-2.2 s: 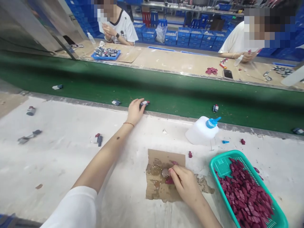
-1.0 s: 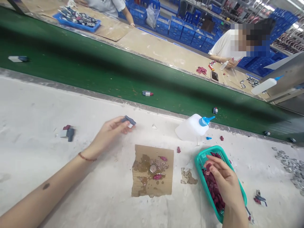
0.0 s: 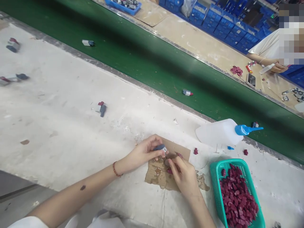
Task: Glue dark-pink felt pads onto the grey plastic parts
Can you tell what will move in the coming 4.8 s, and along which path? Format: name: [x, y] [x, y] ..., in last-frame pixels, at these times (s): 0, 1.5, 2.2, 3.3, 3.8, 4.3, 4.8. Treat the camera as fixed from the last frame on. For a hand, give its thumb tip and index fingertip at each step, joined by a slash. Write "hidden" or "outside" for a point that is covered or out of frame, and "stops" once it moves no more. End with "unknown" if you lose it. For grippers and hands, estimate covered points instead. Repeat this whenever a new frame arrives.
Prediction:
grey plastic part: [161, 149] [168, 160] [168, 166] [172, 98] [183, 90] stops
grey plastic part: [88, 43] [88, 43] [88, 43] [88, 43] [148, 73] [148, 74] [151, 117]
dark-pink felt pad: [168, 161] [173, 160] [173, 167] [178, 98] [188, 92] stops
dark-pink felt pad: hidden hidden hidden hidden [211, 164] [170, 162] [170, 161]
left hand: [167, 151]/[161, 146] [169, 166]/[173, 158] [168, 172]/[167, 167] [167, 100]/[169, 96] [147, 78]/[147, 71] [146, 74]/[146, 78] [153, 106]/[152, 116]
right hand: [169, 160]/[170, 170] [176, 157]/[174, 164] [176, 162]/[169, 173] [221, 174]/[218, 173] [212, 167]/[209, 165] [173, 161]/[169, 169] [173, 160]/[169, 168]

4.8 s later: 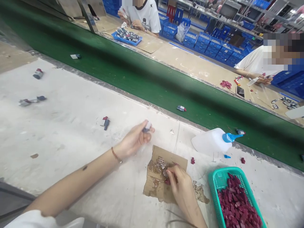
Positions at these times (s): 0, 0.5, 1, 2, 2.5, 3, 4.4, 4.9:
grey plastic part: [147, 128] [159, 164] [161, 168] [157, 171] [159, 170] [162, 121] [184, 111] [184, 111]
grey plastic part: [76, 56] [76, 56] [76, 56] [76, 56] [76, 56] [76, 56] [132, 80] [163, 131]
dark-pink felt pad: [167, 170] [173, 170] [168, 170] [162, 175] [164, 173] [167, 121] [185, 107] [185, 107]
left hand: [150, 119]/[149, 127] [161, 169]/[163, 167] [162, 173]/[163, 174] [161, 172]/[156, 180] [163, 173]/[158, 180] [159, 122]/[163, 119] [127, 82]/[126, 75] [158, 134]/[154, 128]
right hand: [169, 169]/[166, 177] [176, 169]/[174, 173] [172, 172]/[171, 174] [166, 183]/[162, 188] [168, 182]/[159, 183] [181, 171]/[176, 168] [221, 195]/[216, 196] [223, 188]/[218, 181]

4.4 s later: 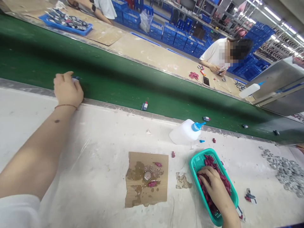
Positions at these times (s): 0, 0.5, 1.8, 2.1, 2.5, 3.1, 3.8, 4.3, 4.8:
grey plastic part: [76, 79] [122, 136] [117, 161] [120, 164] [126, 166] [132, 167] [142, 116] [150, 105] [150, 105]
dark-pink felt pad: hidden [193, 172] [138, 171] [137, 168] [136, 169] [138, 169] [148, 116] [146, 103] [146, 103]
left hand: [77, 83]/[73, 73] [129, 137]/[126, 131] [141, 165]/[143, 155] [141, 166]/[147, 164] [143, 175]/[151, 166] [145, 176]/[151, 167] [143, 119]/[145, 113] [169, 193]/[183, 176] [170, 188]/[181, 182]
right hand: [200, 174]/[197, 176] [198, 170]/[195, 164] [152, 169]/[151, 171] [156, 167]/[155, 169] [155, 172]/[152, 174] [153, 173]/[149, 177] [164, 166]/[158, 164] [171, 163]/[161, 158] unknown

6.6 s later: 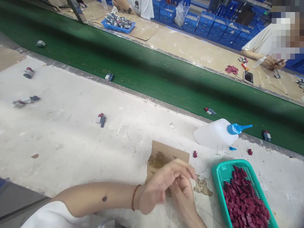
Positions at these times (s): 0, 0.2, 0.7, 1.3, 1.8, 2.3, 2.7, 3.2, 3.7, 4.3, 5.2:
left hand: [164, 193]/[189, 182] [160, 134]/[174, 138] [147, 128]/[146, 120] [139, 127]/[144, 127] [138, 135]/[150, 142] [137, 131]/[145, 135] [140, 133]/[146, 135] [143, 146]/[165, 150] [139, 135]/[151, 142] [143, 134]/[152, 143] [171, 171]/[191, 159]

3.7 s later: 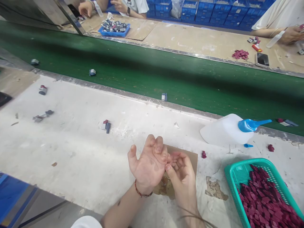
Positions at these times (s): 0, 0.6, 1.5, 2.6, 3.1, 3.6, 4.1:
grey plastic part: [164, 97] [164, 97] [164, 97] [164, 97] [219, 116] [206, 104] [162, 125]
left hand: [136, 142]/[151, 147] [141, 140]/[153, 148] [171, 182]/[195, 166] [203, 166]/[216, 165] [213, 117]/[221, 117] [206, 100]/[208, 106] [163, 127]/[168, 123]
right hand: [167, 162]/[172, 156] [165, 162]/[170, 157] [177, 160]/[173, 155] [186, 156]/[187, 155] [206, 178]/[196, 177] [255, 182]/[251, 178] [254, 178]/[250, 173]

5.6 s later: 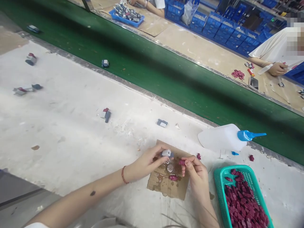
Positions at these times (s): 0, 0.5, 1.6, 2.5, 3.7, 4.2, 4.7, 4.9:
grey plastic part: [162, 123] [162, 123] [162, 123] [161, 124] [166, 158] [164, 160] stops
grey plastic part: [167, 154] [166, 158] [174, 146] [211, 114] stops
dark-pink felt pad: [182, 163] [175, 159] [179, 146] [214, 113] stops
dark-pink felt pad: hidden hidden hidden [206, 171] [180, 163] [174, 164] [171, 164] [170, 164]
left hand: [169, 157]/[169, 156] [168, 162]/[171, 162] [168, 147]/[172, 140] [162, 128]/[165, 124] [165, 160]/[170, 159] [166, 163]/[170, 158] [168, 166]/[173, 158] [167, 166]/[173, 160]
right hand: [185, 158]/[180, 162] [178, 157]/[174, 158] [222, 176]/[215, 174] [211, 172]/[206, 175] [183, 159]/[180, 166] [177, 162]/[174, 163] [173, 162]/[171, 164] [171, 162]/[169, 165]

